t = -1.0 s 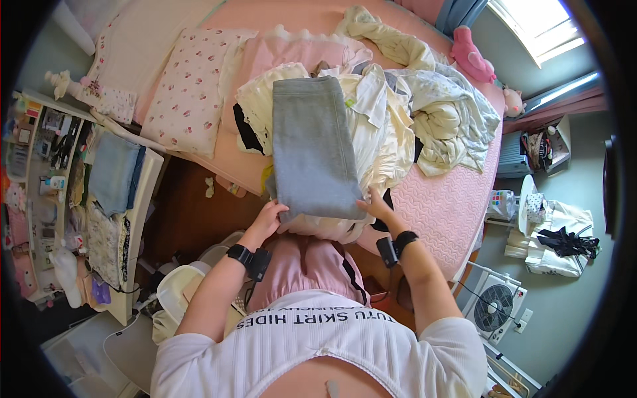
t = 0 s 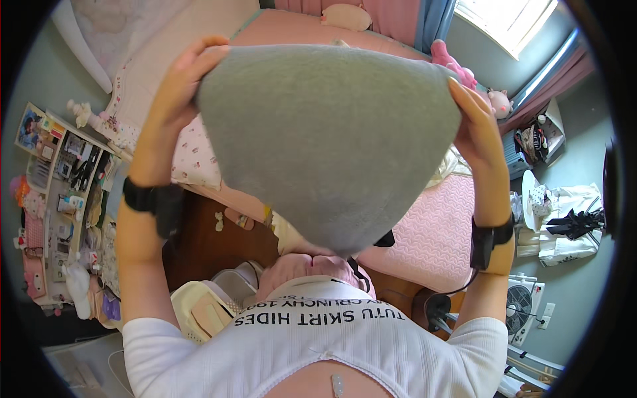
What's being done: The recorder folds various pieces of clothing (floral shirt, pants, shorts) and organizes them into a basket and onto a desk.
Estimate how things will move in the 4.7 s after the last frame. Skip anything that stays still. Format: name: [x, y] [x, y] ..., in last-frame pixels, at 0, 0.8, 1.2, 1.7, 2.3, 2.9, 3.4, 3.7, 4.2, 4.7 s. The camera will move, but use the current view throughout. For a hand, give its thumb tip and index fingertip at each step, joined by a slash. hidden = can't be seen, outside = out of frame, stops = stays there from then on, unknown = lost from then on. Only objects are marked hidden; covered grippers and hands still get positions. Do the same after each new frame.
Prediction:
gray sweatpants: [328, 139] [338, 152] [333, 171] [329, 203] [322, 189] [324, 191] [318, 189] [306, 177] [208, 187] [87, 178]
left hand: [227, 50]/[232, 43] [286, 190]/[286, 185] [290, 221]/[295, 203] [277, 240]/[281, 229] [322, 194]/[325, 169] [338, 196]/[337, 172] [281, 219]/[274, 221] [278, 214]/[279, 201] [177, 226]/[193, 214] [96, 221]/[100, 215]
right hand: [452, 85]/[434, 83] [378, 214]/[375, 209] [371, 229]/[369, 224] [376, 252]/[381, 250] [362, 179]/[367, 167] [346, 216]/[353, 212] [340, 204]/[335, 205] [339, 182]/[333, 187] [265, 158]/[264, 164] [116, 141]/[122, 142]

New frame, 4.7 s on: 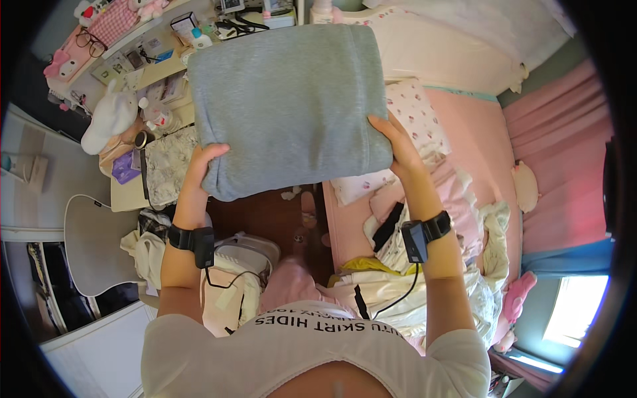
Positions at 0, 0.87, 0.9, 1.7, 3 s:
gray sweatpants: [289, 107] [276, 116] [272, 117] [293, 142] [293, 142]
white garment with green tag: [444, 282] [444, 282] [444, 282] [444, 282] [437, 299]
left hand: [224, 147]/[231, 134] [277, 145]/[274, 113] [281, 149]/[281, 117] [384, 298]/[387, 293] [471, 335]/[480, 324]
right hand: [372, 119]/[361, 109] [322, 155]/[335, 138] [317, 163]/[328, 142] [409, 307]/[418, 304] [425, 345]/[447, 341]

